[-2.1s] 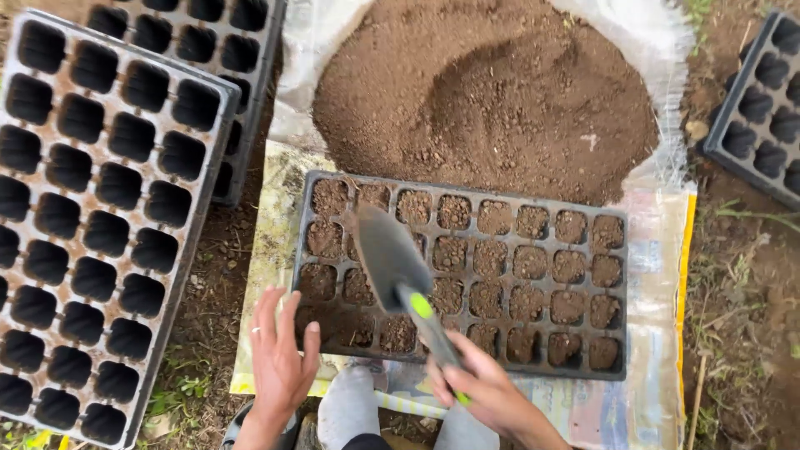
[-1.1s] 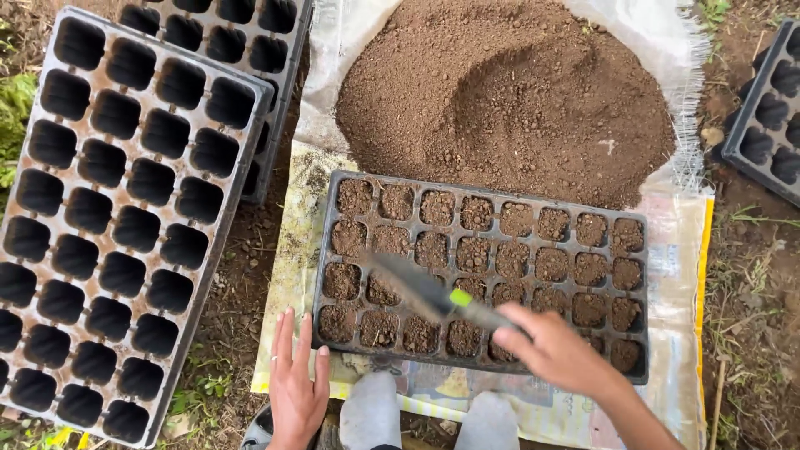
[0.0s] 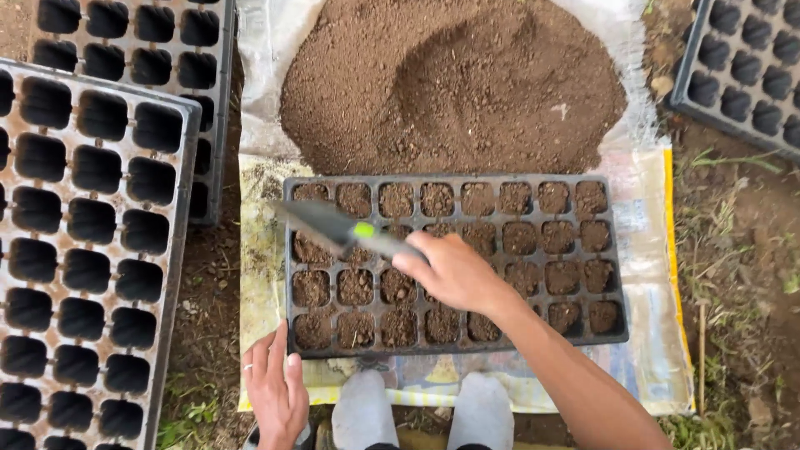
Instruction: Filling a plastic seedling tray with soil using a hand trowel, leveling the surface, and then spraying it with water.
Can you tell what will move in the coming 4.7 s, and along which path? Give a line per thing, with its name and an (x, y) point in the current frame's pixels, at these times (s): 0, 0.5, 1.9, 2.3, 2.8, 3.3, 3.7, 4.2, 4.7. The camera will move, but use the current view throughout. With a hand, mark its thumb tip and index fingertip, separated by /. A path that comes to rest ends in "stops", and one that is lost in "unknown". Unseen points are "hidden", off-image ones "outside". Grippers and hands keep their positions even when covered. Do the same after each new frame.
black hand trowel with green accents: (354, 231) (519, 181) (526, 281) (508, 267) (473, 296) (500, 280) (492, 281) (544, 235) (580, 233)
soil-filled black seedling tray: (454, 264) (454, 271) (444, 269) (448, 271) (450, 264) (446, 272) stops
left hand: (290, 357)/(282, 326) (284, 332)/(276, 296) (291, 331)/(286, 303) (291, 335)/(286, 307) (283, 342)/(285, 317) (285, 353)/(274, 328) (277, 354)/(276, 331) (281, 350)/(267, 335) (286, 354)/(275, 335)
right hand: (407, 249)/(412, 260) (526, 238)/(520, 244) (575, 306)/(556, 288) (562, 282)/(548, 267) (533, 306)/(527, 293) (554, 294)/(552, 282) (547, 297)/(544, 285) (578, 281)/(572, 272) (600, 289)/(610, 271)

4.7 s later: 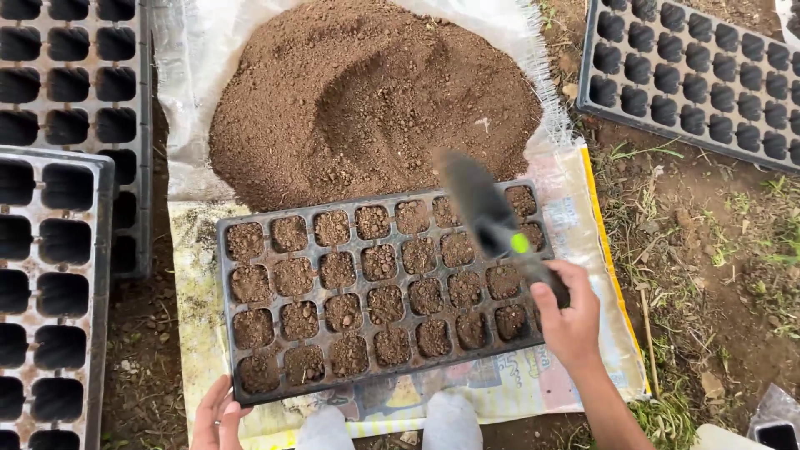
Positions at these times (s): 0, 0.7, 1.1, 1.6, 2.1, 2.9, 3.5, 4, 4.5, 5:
black hand trowel with green accents: (508, 233) (466, 216) (506, 209) (631, 255) (612, 265) (600, 265) (600, 272) (598, 267) (603, 273) (603, 273)
soil-filled black seedling tray: (390, 288) (389, 283) (397, 287) (397, 287) (397, 287) (397, 287) (397, 287) (397, 287) (396, 289) (408, 288)
left hand: (234, 398)/(224, 380) (237, 400)/(226, 381) (234, 399)/(214, 376) (216, 377)/(200, 378) (202, 372)/(197, 371) (290, 310)/(287, 269) (236, 319)/(208, 258) (248, 308)/(211, 281) (249, 295)/(222, 292) (253, 295)/(228, 285)
right hand: (531, 284)/(542, 265) (493, 274)/(504, 256) (522, 266)/(535, 251) (628, 303)/(648, 303) (613, 312)/(627, 307) (607, 315)/(619, 312) (602, 310)/(618, 301) (602, 310)/(610, 306) (547, 285)/(560, 261) (560, 298)/(568, 277)

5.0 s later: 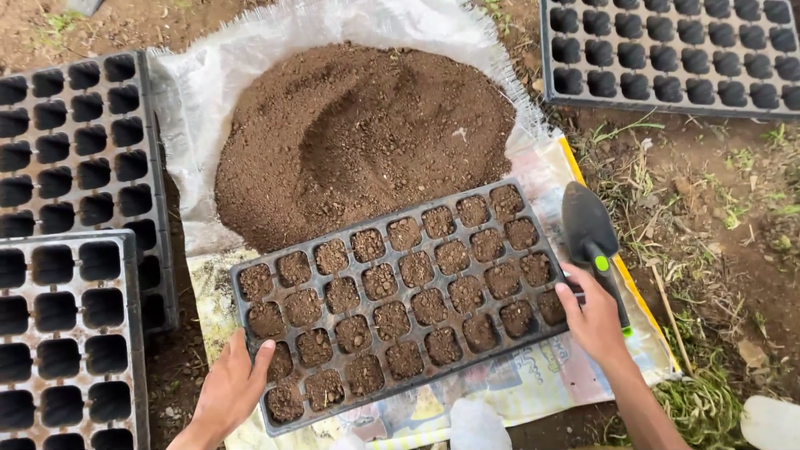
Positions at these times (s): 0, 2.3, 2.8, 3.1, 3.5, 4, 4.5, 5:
white spray bottle with red trigger: (774, 425) (774, 425) outside outside (721, 411) (694, 374) (592, 370) (538, 397)
left hand: (261, 328)/(241, 323) (274, 329)/(238, 304) (268, 332)/(237, 311) unknown

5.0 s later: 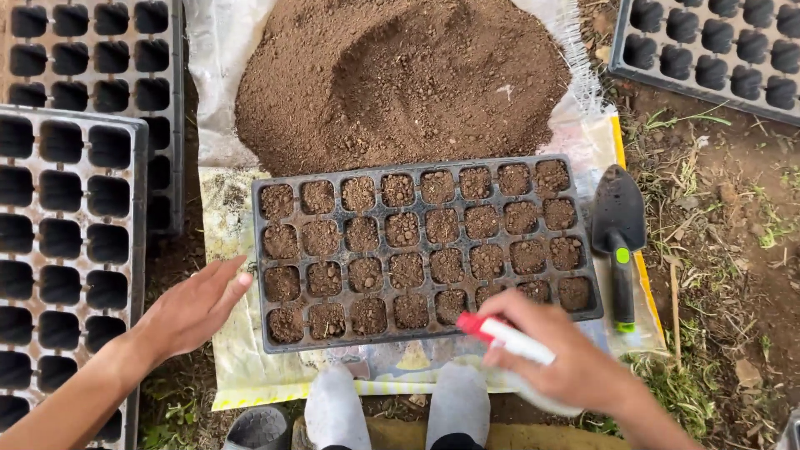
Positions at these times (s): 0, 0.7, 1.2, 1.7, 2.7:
white spray bottle with red trigger: (531, 369) (520, 354) (491, 379) (495, 399) (489, 368)
left hand: (246, 280)/(243, 254) (234, 268)/(241, 255) (239, 279)/(247, 266) (249, 285)/(251, 273) (268, 298)/(254, 278)
right hand: (489, 350)/(484, 325) (520, 307)/(504, 279) (481, 339)/(466, 311) (462, 367)/(438, 322) (481, 316)/(469, 297)

